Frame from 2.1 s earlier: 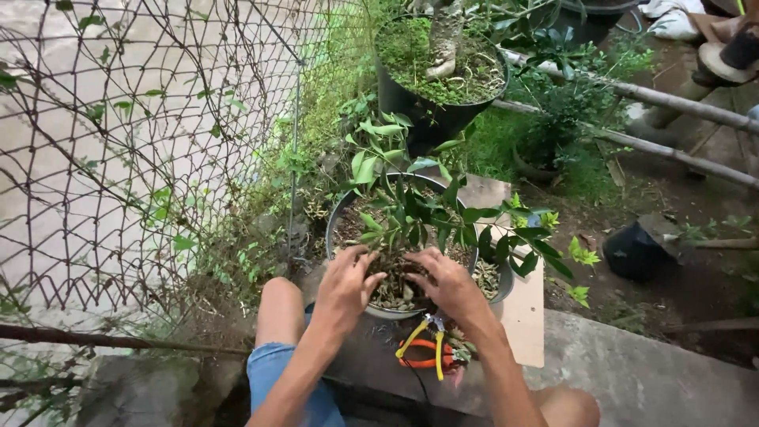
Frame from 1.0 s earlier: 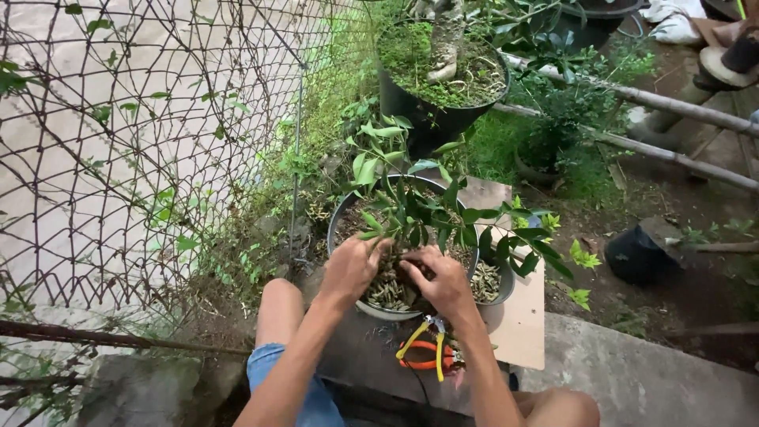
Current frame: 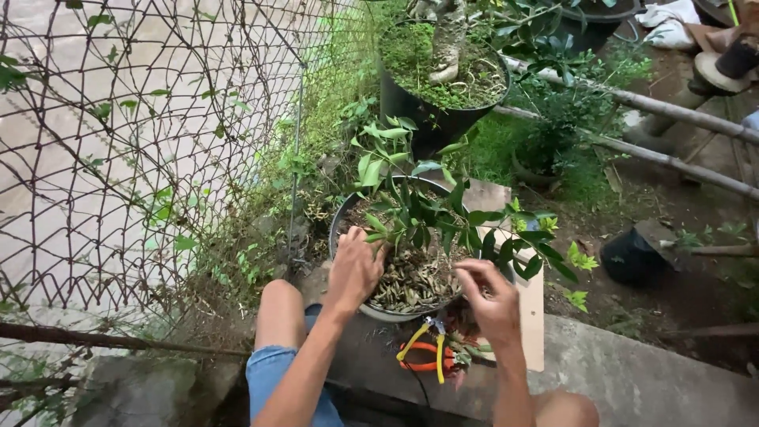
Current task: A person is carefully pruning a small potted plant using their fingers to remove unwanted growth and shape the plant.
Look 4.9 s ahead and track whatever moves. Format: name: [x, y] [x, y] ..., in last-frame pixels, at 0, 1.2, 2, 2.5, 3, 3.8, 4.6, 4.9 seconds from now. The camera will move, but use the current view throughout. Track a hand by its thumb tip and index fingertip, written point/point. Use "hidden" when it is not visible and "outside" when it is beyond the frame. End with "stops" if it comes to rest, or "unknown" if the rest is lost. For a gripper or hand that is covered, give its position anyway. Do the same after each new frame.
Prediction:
left hand: [384, 248]/[382, 254] [387, 248]/[381, 255] [379, 294]/[386, 254] [375, 286]/[374, 248] [387, 273]/[388, 248] [378, 266]/[378, 253] [375, 268]/[385, 254] [368, 288]/[380, 264]

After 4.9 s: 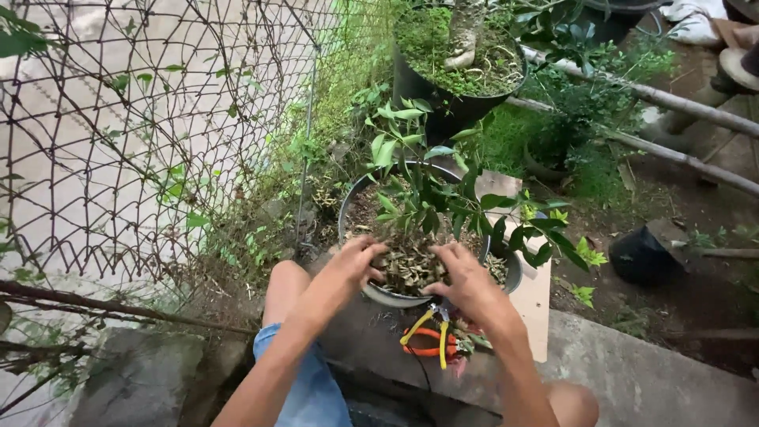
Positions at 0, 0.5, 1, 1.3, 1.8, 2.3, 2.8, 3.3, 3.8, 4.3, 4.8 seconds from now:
left hand: [374, 273]/[387, 250] [389, 252]/[385, 235] [390, 260]/[389, 244] [402, 263]/[402, 242] [400, 260]/[403, 238] [390, 280]/[395, 237] [381, 279]/[384, 238] [398, 267]/[398, 241] [399, 275]/[398, 244] [391, 229]/[386, 232] [382, 231]/[380, 235]
right hand: [427, 293]/[429, 254] [435, 260]/[441, 235] [448, 267]/[436, 237] [439, 264]/[422, 244] [418, 269]/[415, 242] [427, 296]/[427, 245] [447, 281]/[441, 245] [425, 267]/[424, 239] [411, 274]/[412, 251] [413, 268]/[414, 246] [425, 264]/[425, 257]

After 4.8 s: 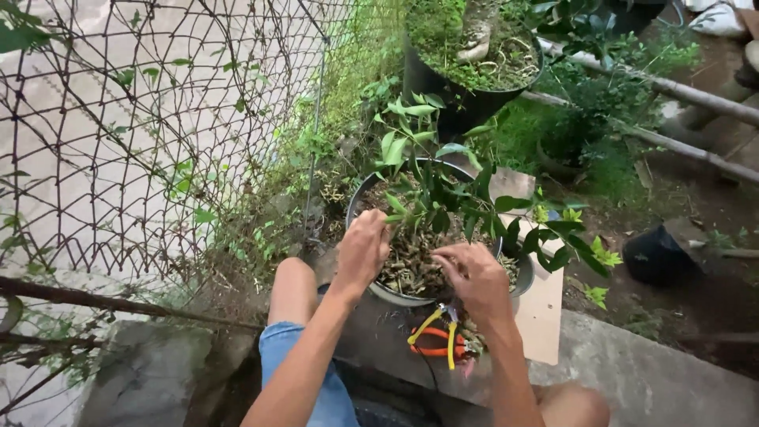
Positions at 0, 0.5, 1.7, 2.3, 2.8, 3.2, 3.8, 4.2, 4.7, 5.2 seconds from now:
small piece of wire: hidden hidden hidden hidden [373, 298] [506, 283] hidden hidden hidden hidden
left hand: [390, 228]/[387, 232] [397, 224]/[390, 229] [394, 223]/[392, 229] [396, 224]/[392, 225] [394, 222]/[391, 226] [396, 228]/[393, 226] [399, 230]/[397, 227] [403, 230]/[397, 231] [388, 238]/[392, 235] [379, 258]/[380, 232]
right hand: [433, 262]/[433, 255] [479, 310]/[482, 310] [367, 313]/[370, 310] [357, 303]/[359, 294] [369, 304]/[372, 300] [504, 285]/[509, 280] [433, 245]/[429, 232] [428, 251]/[419, 236] [415, 255]/[413, 240] [407, 261]/[409, 240]

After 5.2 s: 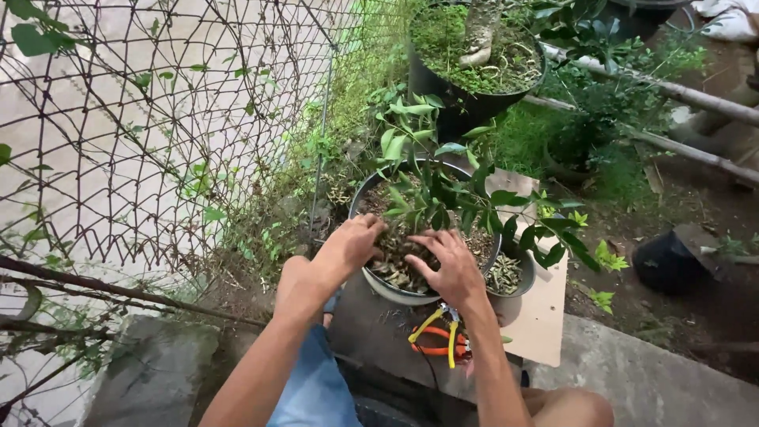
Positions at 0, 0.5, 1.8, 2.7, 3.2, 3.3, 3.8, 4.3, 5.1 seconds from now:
left hand: [380, 258]/[382, 233] [367, 238]/[376, 238] [371, 238]/[368, 240] [392, 252]/[401, 235] [398, 264]/[401, 247] [401, 265]/[404, 247] [411, 243]/[410, 234] [409, 235]/[409, 241] [436, 286]/[424, 233]
right hand: [406, 260]/[408, 240] [413, 252]/[411, 237] [418, 249]/[416, 239] [419, 249]/[417, 235] [420, 248]/[420, 233] [415, 256]/[416, 236] [439, 240]/[436, 238] [454, 248]/[453, 232] [439, 245]/[443, 230]

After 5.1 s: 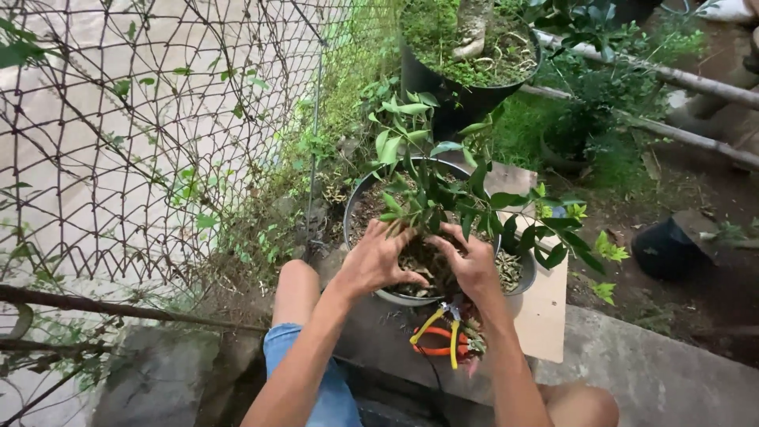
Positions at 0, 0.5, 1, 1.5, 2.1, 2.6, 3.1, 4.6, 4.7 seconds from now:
left hand: [434, 290]/[420, 235] [416, 246]/[417, 232] [411, 247]/[416, 237] [420, 247]/[414, 227] [411, 298]/[412, 231] [416, 252]/[415, 238] [403, 255]/[399, 239] [410, 242]/[411, 240] [416, 248]/[414, 243]
right hand: [436, 246]/[440, 230] [416, 285]/[422, 237] [454, 286]/[450, 241] [424, 255]/[429, 235] [438, 237]/[439, 231] [434, 246]/[435, 236] [427, 249]/[426, 246] [505, 263]/[511, 259] [517, 264]/[530, 259]

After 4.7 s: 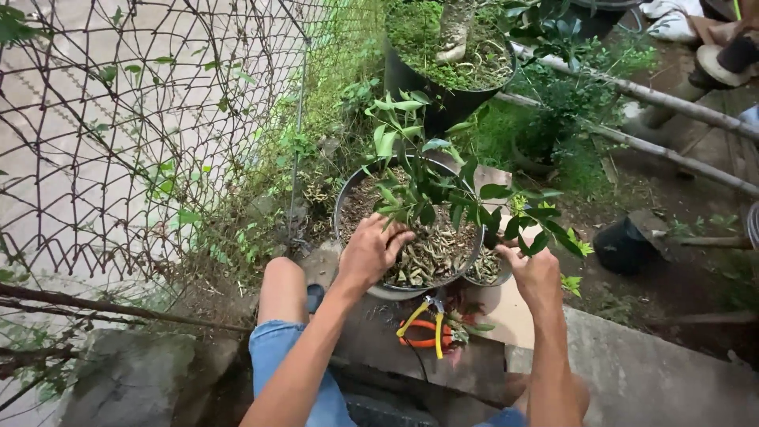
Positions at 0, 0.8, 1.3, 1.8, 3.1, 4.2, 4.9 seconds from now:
right hand: [501, 254]/[513, 250] [429, 241]/[437, 233] [412, 272]/[419, 235] [412, 243]/[413, 230] [428, 236]/[423, 228] [462, 239]/[460, 231] [459, 247]/[452, 233]

